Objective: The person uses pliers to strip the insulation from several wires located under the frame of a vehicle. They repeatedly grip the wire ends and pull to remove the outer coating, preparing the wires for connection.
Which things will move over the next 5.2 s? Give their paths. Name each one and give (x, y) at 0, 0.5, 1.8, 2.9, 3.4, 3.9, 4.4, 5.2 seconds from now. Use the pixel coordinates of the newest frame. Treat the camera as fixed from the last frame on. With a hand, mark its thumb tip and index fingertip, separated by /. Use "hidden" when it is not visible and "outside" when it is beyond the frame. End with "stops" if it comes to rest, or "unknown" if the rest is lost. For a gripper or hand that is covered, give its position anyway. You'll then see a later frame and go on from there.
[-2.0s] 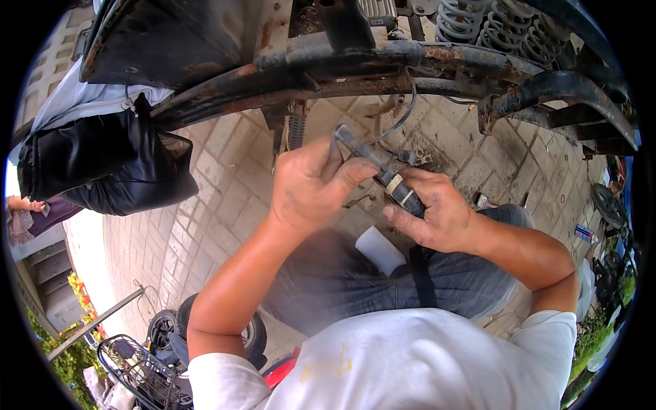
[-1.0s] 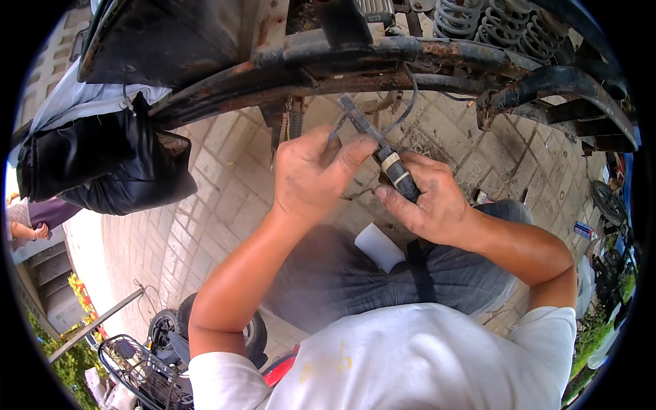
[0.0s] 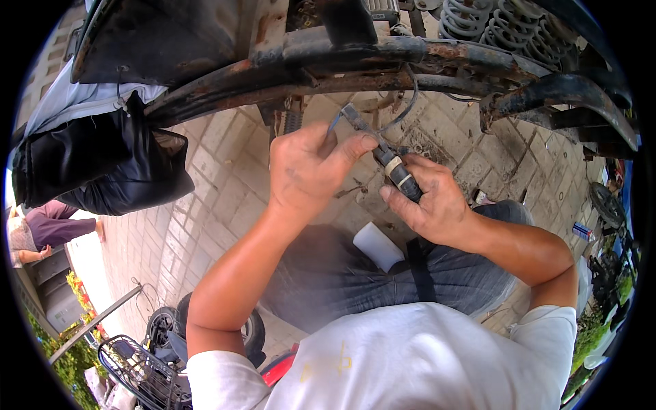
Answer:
pliers with black taped handles: (383, 153) (396, 138) (385, 150) (386, 157) (449, 117) (424, 167) (430, 179) (423, 169)
gray cable with colored wire ends: (332, 126) (322, 132) (344, 134) (343, 147) (326, 138) (352, 140) (404, 166) (402, 151)
left hand: (371, 142)/(330, 154) (297, 121)/(326, 112) (341, 144)/(345, 141) (372, 162)/(349, 153) (361, 152)/(335, 152) (351, 153)/(362, 150) (402, 177)/(402, 177) (392, 157)/(391, 152)
right hand: (387, 193)/(401, 190) (395, 181)/(414, 185) (386, 198)/(395, 199) (392, 205)/(394, 192) (415, 182)/(413, 165) (434, 217)/(432, 208) (437, 226)/(442, 217) (425, 215)/(437, 213)

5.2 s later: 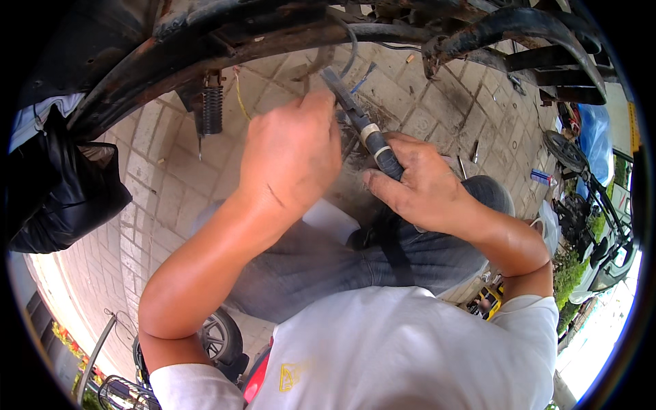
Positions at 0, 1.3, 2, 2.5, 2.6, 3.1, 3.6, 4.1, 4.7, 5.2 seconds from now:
pliers with black taped handles: (364, 125) (375, 120) (376, 119) (371, 110) (369, 107) (367, 106) (364, 107) (363, 101) (356, 112) (359, 115)
gray cable with colored wire ends: (336, 107) (334, 100) (327, 103) (318, 94) (319, 93) (329, 94) (327, 93) (305, 83) (312, 95) (294, 80)
left hand: (325, 116)/(324, 110) (360, 124)/(317, 111) (363, 129)/(310, 117) (352, 119)/(299, 116) (349, 114)/(311, 109) (323, 104)/(323, 98) (322, 102)/(322, 101) (301, 96)/(305, 100) (347, 114)/(296, 121) (292, 91)/(293, 100)
right hand: (375, 176)/(388, 172) (379, 179)/(381, 169) (375, 176)/(375, 164) (367, 167)/(370, 164) (367, 164)/(369, 165) (366, 165)/(360, 160) (355, 153)/(381, 162) (361, 152)/(364, 147) (354, 155)/(365, 155) (368, 159)/(378, 154)

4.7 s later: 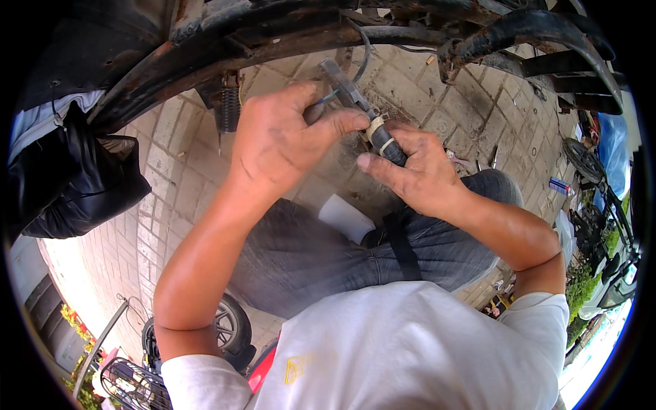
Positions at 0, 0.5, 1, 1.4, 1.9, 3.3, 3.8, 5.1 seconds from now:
pliers with black taped handles: (368, 115) (372, 118) (365, 122) (362, 117) (365, 114) (360, 68) (359, 108) (408, 99)
gray cable with colored wire ends: (324, 98) (306, 84) (305, 95) (301, 91) (299, 89) (294, 112) (302, 100) (304, 115)
left hand: (357, 118)/(308, 124) (304, 95)/(306, 102) (344, 113)/(306, 116) (346, 110)/(297, 119) (351, 102)/(294, 114) (296, 120)/(305, 115) (299, 110)/(308, 100) (336, 124)/(297, 134)
right hand: (365, 158)/(377, 158) (379, 162)/(389, 157) (378, 154)/(394, 149) (370, 158)/(381, 150) (366, 153)/(383, 154) (380, 128)/(389, 119) (384, 161)/(383, 137) (415, 161)/(427, 156)

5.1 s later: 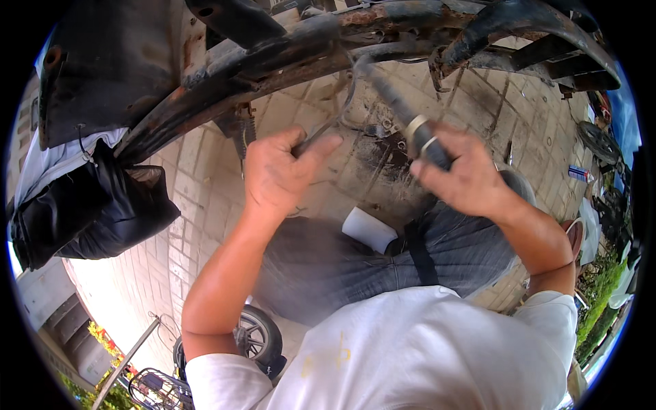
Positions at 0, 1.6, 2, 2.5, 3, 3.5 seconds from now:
pliers with black taped handles: (404, 113) (372, 146) (368, 142) stops
gray cable with colored wire ends: (311, 139) (316, 119) (311, 116) (311, 115) (310, 121) (314, 123)
left hand: (340, 144)/(307, 157) (362, 138)/(312, 144) (355, 132)/(316, 136) (354, 130)/(316, 138) (349, 136)/(314, 144) (351, 133)/(314, 143)
right hand: (415, 171)/(428, 165) (387, 182)/(396, 175) (379, 184)/(392, 179) (378, 182)/(389, 175) (380, 180)/(389, 172) (379, 178)/(386, 168)

